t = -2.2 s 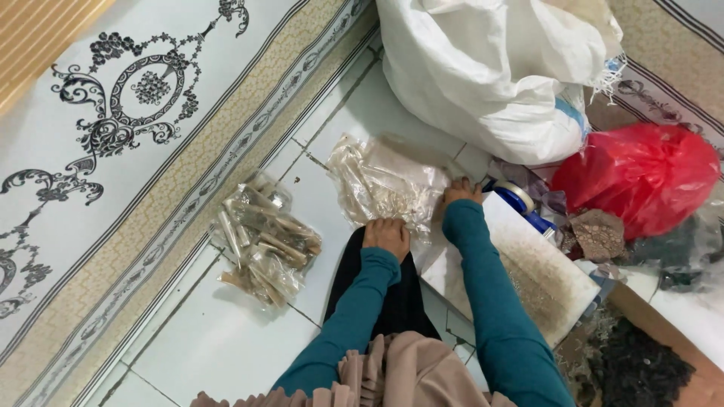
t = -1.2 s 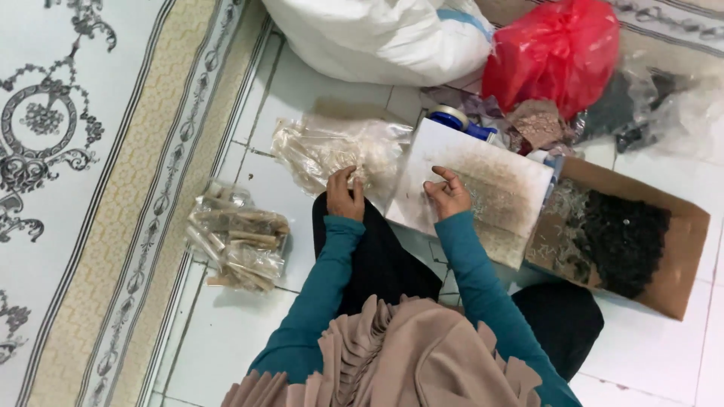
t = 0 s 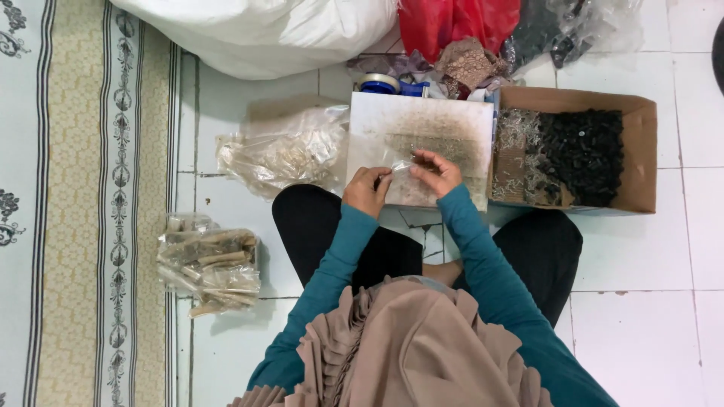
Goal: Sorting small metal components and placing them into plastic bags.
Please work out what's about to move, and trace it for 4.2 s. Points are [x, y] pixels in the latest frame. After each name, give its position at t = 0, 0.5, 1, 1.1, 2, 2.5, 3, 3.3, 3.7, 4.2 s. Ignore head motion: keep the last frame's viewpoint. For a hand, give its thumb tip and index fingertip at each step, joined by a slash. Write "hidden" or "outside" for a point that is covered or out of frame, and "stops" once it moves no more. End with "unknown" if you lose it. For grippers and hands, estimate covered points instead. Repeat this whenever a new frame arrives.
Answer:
small clear plastic bag: [398, 162] [403, 170] [407, 165] [410, 162] [386, 148] [419, 159] [419, 156] [393, 142] [400, 155] [419, 166]
left hand: [390, 176]/[389, 171] [394, 168]/[391, 166] [395, 162]/[393, 161] [397, 159]/[396, 158] [378, 148]/[378, 142] [402, 157]/[407, 149] [400, 152]/[404, 144] [378, 142]/[383, 131] [385, 153]/[390, 142] [403, 160]/[408, 151]
right hand: [411, 171]/[416, 153] [422, 166]/[416, 151] [439, 161]/[443, 141] [443, 158]/[451, 138] [415, 169]/[410, 150] [437, 159]/[436, 149] [434, 145]/[431, 133] [424, 152]/[419, 143] [418, 167]/[416, 164] [438, 173]/[430, 168]

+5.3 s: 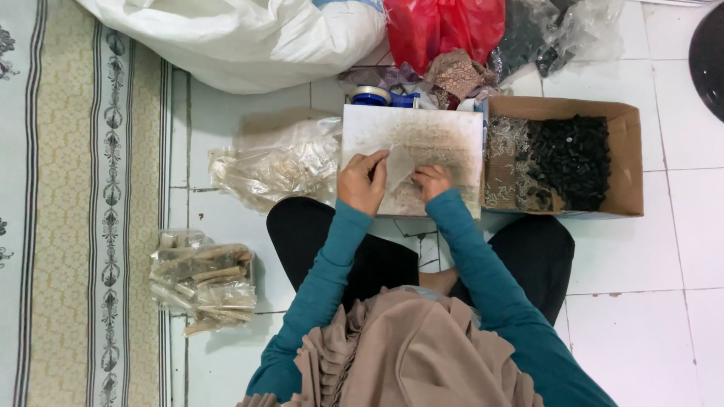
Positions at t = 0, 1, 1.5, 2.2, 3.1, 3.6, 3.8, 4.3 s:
small clear plastic bag: [399, 166] [417, 177] [409, 173] [409, 171] [410, 161] [411, 175] stops
left hand: [380, 160]/[386, 151] [401, 176]/[404, 168] [389, 171]/[393, 162] [393, 167]/[396, 161] [390, 153]/[395, 145] [394, 171]/[397, 163] [393, 175]/[396, 167] [384, 171]/[389, 165]
right hand: [416, 174]/[411, 175] [436, 174]/[432, 164] [433, 165]/[427, 155] [419, 183]/[415, 179] [420, 199]/[418, 174] [429, 181]/[422, 170] [438, 173]/[444, 152] [429, 169]/[428, 155]

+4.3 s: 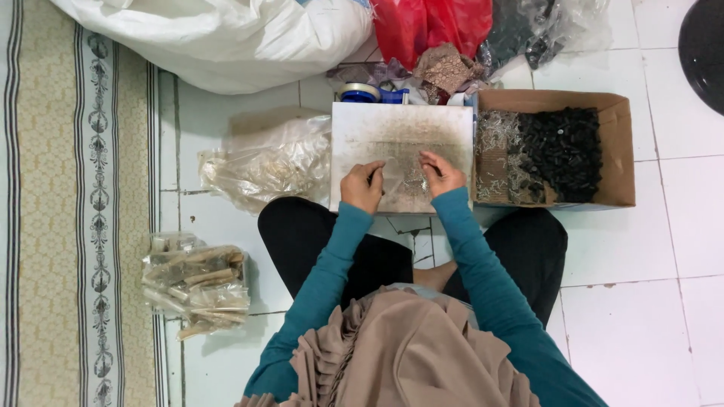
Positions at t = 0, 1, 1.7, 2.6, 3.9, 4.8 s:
small clear plastic bag: [399, 174] [415, 170] [410, 173] [416, 170] [395, 142] [402, 150]
left hand: [376, 170]/[381, 164] [400, 162]/[404, 154] [391, 166]/[393, 160] [391, 161]/[398, 151] [366, 134]/[374, 123] [374, 143]/[383, 131]
right hand: [423, 166]/[422, 151] [424, 185]/[420, 174] [426, 174]/[439, 145] [424, 180]/[421, 167] [420, 186]/[424, 173] [423, 172]/[427, 171]

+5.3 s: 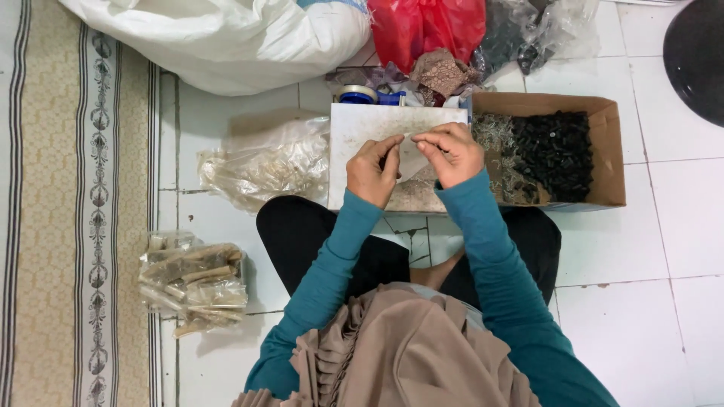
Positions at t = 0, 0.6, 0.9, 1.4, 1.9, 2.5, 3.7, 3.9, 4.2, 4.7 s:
small clear plastic bag: [413, 157] [406, 151] [407, 153] [408, 154] [409, 153] [393, 180] [395, 174] [393, 169] [395, 180] [394, 181]
left hand: [390, 147]/[399, 137] [379, 146]/[388, 135] [382, 148]/[390, 137] [381, 148]/[391, 137] [387, 148]/[394, 136] [380, 156]/[390, 148] [368, 201]/[380, 163] [384, 205]/[396, 194] [379, 215]/[396, 195] [389, 216]/[396, 196]
right hand: [418, 144]/[415, 138] [424, 181]/[428, 181] [421, 174]/[423, 173] [413, 182]/[419, 180] [421, 146]/[422, 140] [395, 190]/[388, 149] [412, 194]/[397, 186] [425, 184]/[407, 172] [391, 164]/[393, 139] [383, 160]/[390, 135]

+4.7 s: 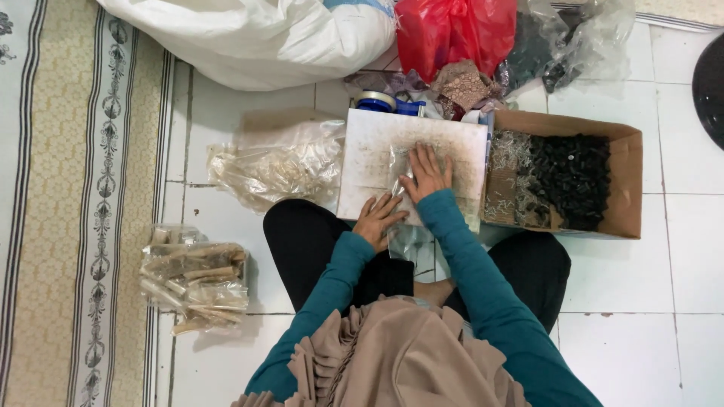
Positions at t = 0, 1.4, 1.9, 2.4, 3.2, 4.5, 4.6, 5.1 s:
small clear plastic bag: [408, 197] [410, 201] [405, 199] [406, 198] [409, 184] [409, 179] stops
left hand: [399, 231]/[408, 211] [396, 231]/[406, 213] [394, 234]/[404, 213] [395, 233]/[405, 213] [398, 205]/[397, 200] [402, 214]/[409, 196] [405, 212]/[410, 194] [401, 197]/[399, 193]
right hand: [399, 175]/[409, 150] [390, 173]/[400, 148] [389, 169]/[399, 149] [413, 180]/[413, 164] [424, 206]/[428, 203] [406, 215]/[410, 193] [409, 213]/[411, 194] [424, 193]/[425, 192]

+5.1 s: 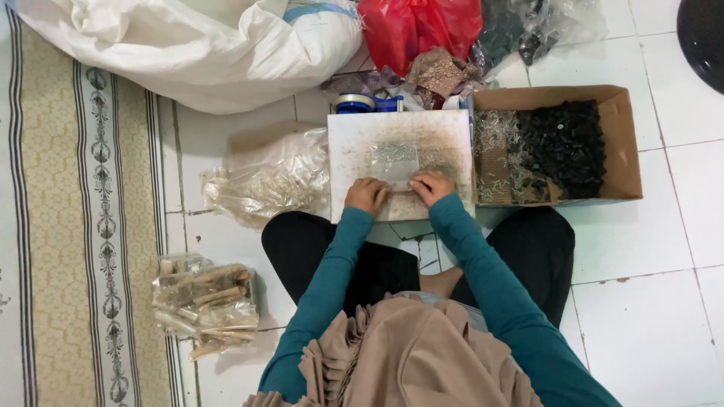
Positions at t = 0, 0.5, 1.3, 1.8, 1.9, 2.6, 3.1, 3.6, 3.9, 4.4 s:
left hand: [387, 190]/[386, 186] [383, 174]/[382, 175] [376, 159]/[380, 152] [393, 179]/[393, 178] [391, 179]/[390, 179] [386, 203]/[385, 200] [378, 199]/[380, 195] [374, 195]/[382, 191] [380, 196]/[377, 193] [374, 192]/[370, 189]
right hand: [409, 182]/[410, 181] [407, 172]/[412, 171] [406, 160]/[414, 159] [399, 174]/[407, 171] [396, 188]/[399, 173] [409, 201]/[409, 196] [413, 194]/[417, 193] [415, 191]/[412, 189] [410, 191]/[410, 189] [411, 185]/[413, 183]

